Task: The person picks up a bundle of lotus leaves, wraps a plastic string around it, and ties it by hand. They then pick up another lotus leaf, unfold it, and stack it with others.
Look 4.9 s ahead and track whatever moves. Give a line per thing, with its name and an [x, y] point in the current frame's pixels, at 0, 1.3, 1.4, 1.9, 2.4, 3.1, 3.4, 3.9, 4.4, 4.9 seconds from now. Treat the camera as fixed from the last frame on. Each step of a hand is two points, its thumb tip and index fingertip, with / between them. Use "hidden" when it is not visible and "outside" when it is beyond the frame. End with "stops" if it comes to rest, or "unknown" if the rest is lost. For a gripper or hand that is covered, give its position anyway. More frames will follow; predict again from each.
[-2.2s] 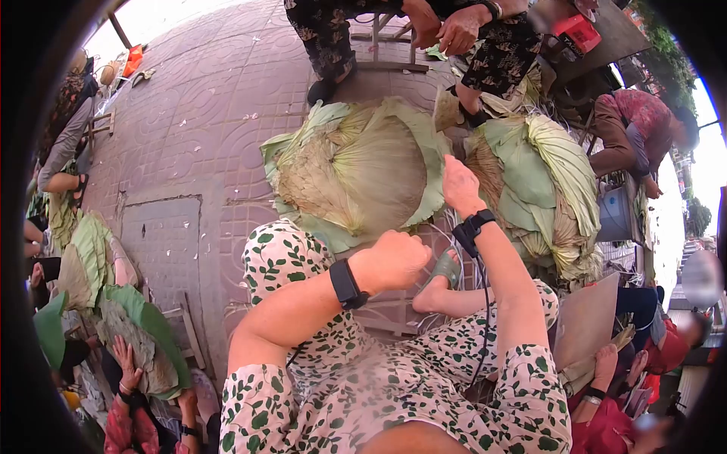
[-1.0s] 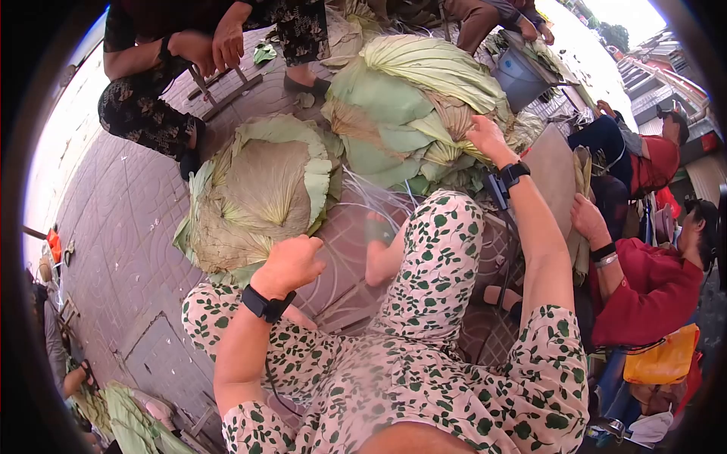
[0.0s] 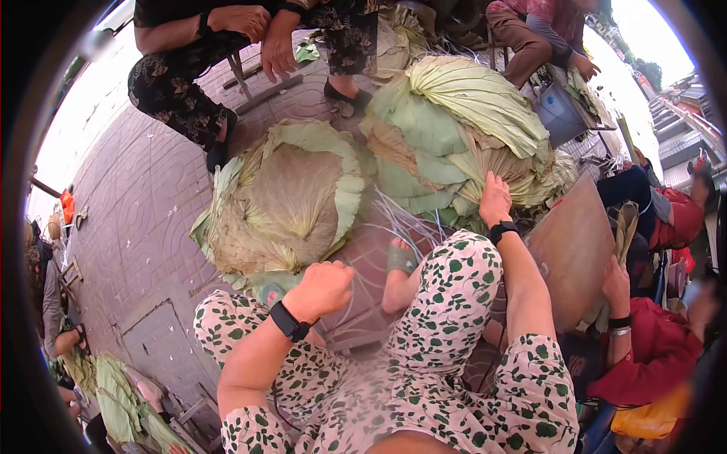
wilted beige lotus leaf: [498, 167] [277, 143] [282, 167] [291, 192] stops
left hand: [345, 291]/[344, 278] [335, 298]/[335, 291] [336, 296]/[335, 289] [337, 300]/[338, 292] [347, 299]/[342, 286] [352, 303]/[350, 285] [354, 304]/[353, 285] [354, 303]/[354, 284] [357, 300]/[356, 286] [364, 302]/[366, 289]
right hand: [490, 195]/[491, 174] [317, 184]/[307, 172] [311, 208]/[307, 198] [332, 210]/[326, 190] [412, 175]/[406, 154] [450, 231]/[437, 225] [467, 223]/[458, 214] [465, 223]/[457, 214] [458, 226]/[454, 217] [413, 233]/[413, 224]

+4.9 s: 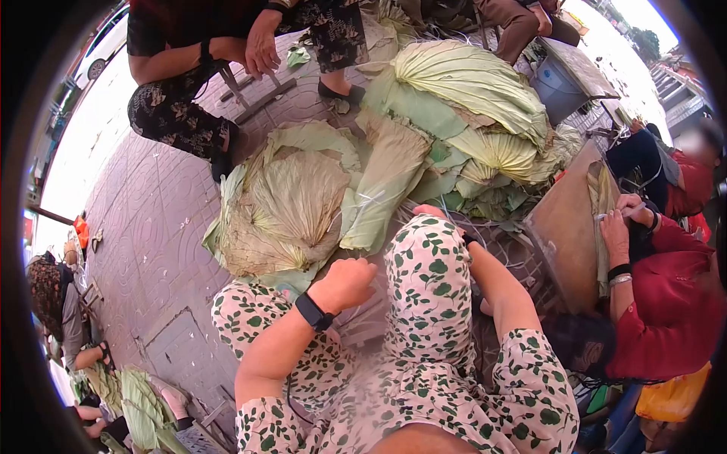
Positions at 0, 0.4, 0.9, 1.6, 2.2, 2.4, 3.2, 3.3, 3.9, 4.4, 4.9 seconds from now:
bundle of pale green lotus leaves: [384, 187] [385, 180] [367, 143] [291, 176] [295, 151] [310, 147] [293, 150] [295, 148] [326, 121] [304, 146] [323, 137]
white plastic string: [368, 201] [373, 199] [362, 181] [290, 202] [297, 176] [304, 172] [308, 191] [310, 192] [322, 188] [324, 192] [305, 170]
left hand: [367, 288]/[368, 276] [360, 287]/[356, 278] [348, 261]/[341, 250] [285, 215]/[301, 194] [279, 197]/[263, 186] [293, 203]/[286, 199] [306, 212]/[309, 214] [309, 215]/[313, 219] [332, 271]/[331, 274] [318, 216]/[309, 201] [288, 199]/[291, 201]
right hand: [414, 219]/[414, 210] [390, 201]/[398, 201] [386, 168]/[384, 161] [337, 154]/[321, 142] [312, 161]/[308, 149] [321, 159]/[319, 145] [317, 169]/[313, 151] [321, 165]/[318, 148] [346, 137]/[349, 126] [327, 156]/[327, 145] [340, 143]/[340, 134]

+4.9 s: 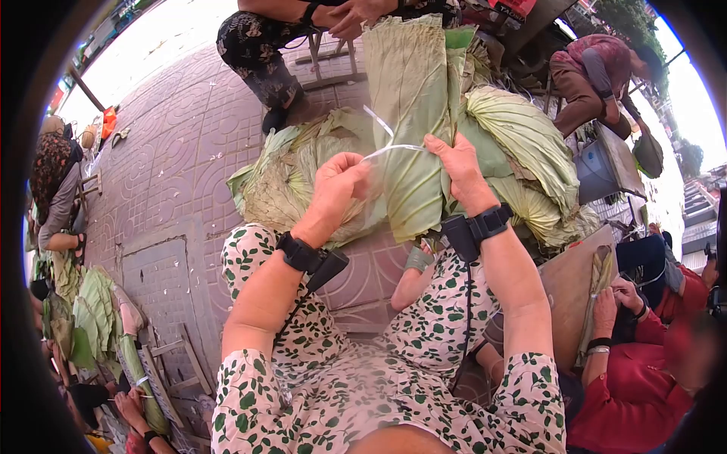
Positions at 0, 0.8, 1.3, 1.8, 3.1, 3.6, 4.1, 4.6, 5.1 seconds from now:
bundle of pale green lotus leaves: [413, 127] [388, 127] [348, 132] [345, 129] [347, 129] [353, 130] [359, 127] [358, 128] [371, 134]
white plastic string: [390, 146] [384, 163] [372, 161] [375, 161] hidden hidden hidden hidden hidden
left hand: [366, 163]/[366, 166] [355, 143]/[355, 139] [341, 139]/[354, 135] [336, 140]/[347, 136] [324, 140]/[334, 134] [331, 142]/[339, 136] [333, 146]/[348, 141] [333, 146]/[351, 143] [335, 139]/[350, 133]
right hand: [426, 138]/[426, 131] [415, 135]/[408, 129] [411, 141]/[412, 116] [412, 144]/[410, 139] [475, 270]/[472, 267] [470, 276]/[473, 266] [473, 190]/[472, 165] [408, 181]/[399, 165] [409, 165]/[405, 150]

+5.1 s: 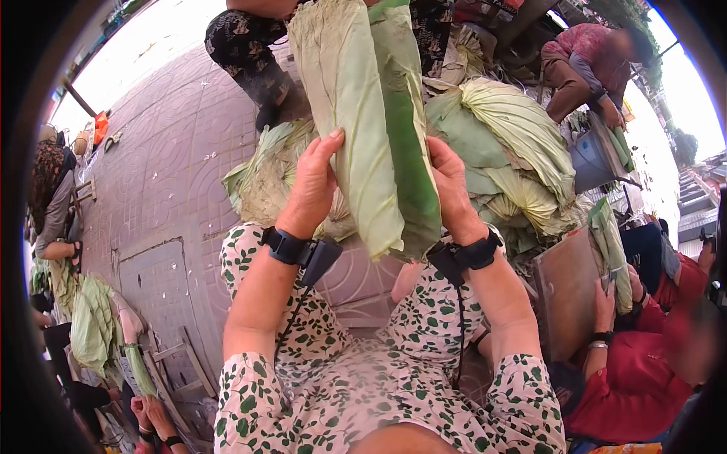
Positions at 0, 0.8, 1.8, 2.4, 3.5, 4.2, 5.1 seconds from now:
left hand: [333, 133]/[347, 127] [329, 131]/[359, 125] [314, 141]/[336, 131] [298, 130]/[331, 122] [297, 129]/[330, 122] [301, 130]/[330, 125] [293, 128]/[332, 120]
right hand: [409, 158]/[404, 143] [413, 162]/[420, 141] [427, 153]/[428, 136] [441, 143]/[458, 121] [409, 175]/[428, 132] [423, 161]/[435, 138] [431, 173]/[431, 143]

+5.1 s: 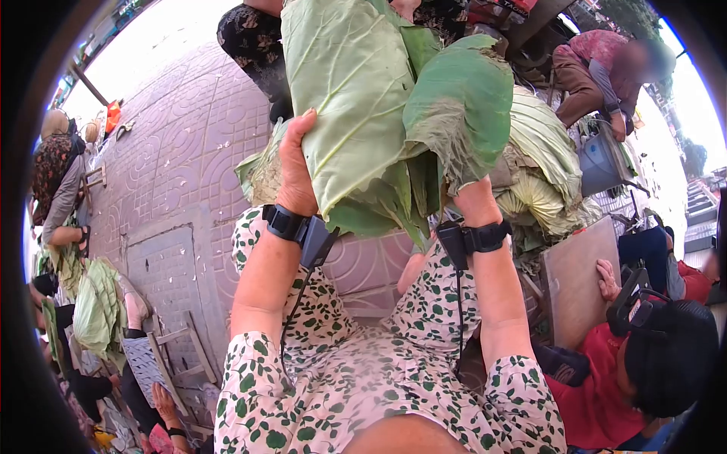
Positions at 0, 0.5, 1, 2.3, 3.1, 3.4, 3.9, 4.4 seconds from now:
bundle of pale green lotus leaves: [386, 119] [426, 118] [416, 97] [379, 93] [346, 90] [366, 98] [388, 127] [348, 124]
dark green lotus leaf: hidden hidden hidden [271, 96] [272, 80] [293, 73] [334, 92] [309, 97]
left hand: [312, 112]/[349, 108] [340, 112]/[352, 109] [319, 111]/[344, 102] [339, 129]/[340, 117] [353, 140]/[346, 114] [372, 157]/[372, 133] [374, 170]/[376, 149] [354, 146]/[356, 134]
right hand: [441, 164]/[442, 136] [470, 140]/[480, 120] [451, 147]/[459, 121] [457, 137]/[463, 138] [390, 107]/[406, 71] [407, 102]/[415, 89] [441, 94]/[442, 93] [374, 151]/[368, 139]

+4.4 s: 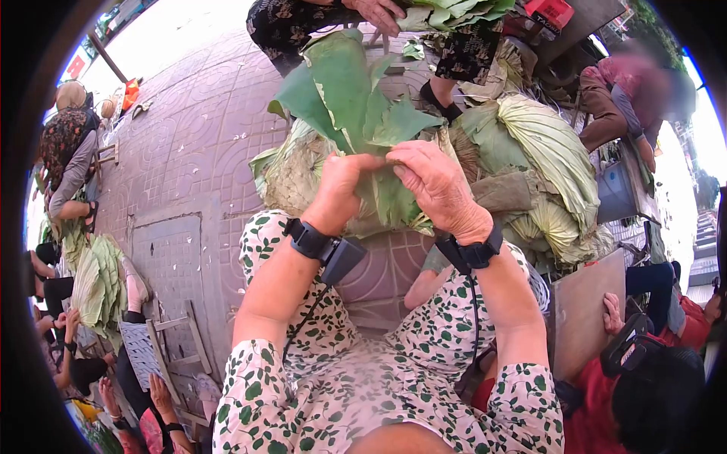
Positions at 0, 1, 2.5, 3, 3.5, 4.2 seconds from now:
bundle of pale green lotus leaves: [375, 136] [415, 138] [422, 132] [433, 105] [431, 130] [400, 95]
dark green lotus leaf: [335, 102] [341, 133] [341, 126] [265, 122] [233, 166] [175, 196]
left hand: [378, 160]/[382, 147] [362, 143]/[364, 141] [360, 143]/[364, 140] [257, 142]/[255, 139] [203, 171]/[198, 164] [149, 208]/[146, 196]
right hand: [399, 169]/[395, 156] [449, 120]/[436, 117] [458, 135]/[458, 115] [480, 103]/[492, 86] [501, 114]/[514, 110] [527, 69]/[518, 58]

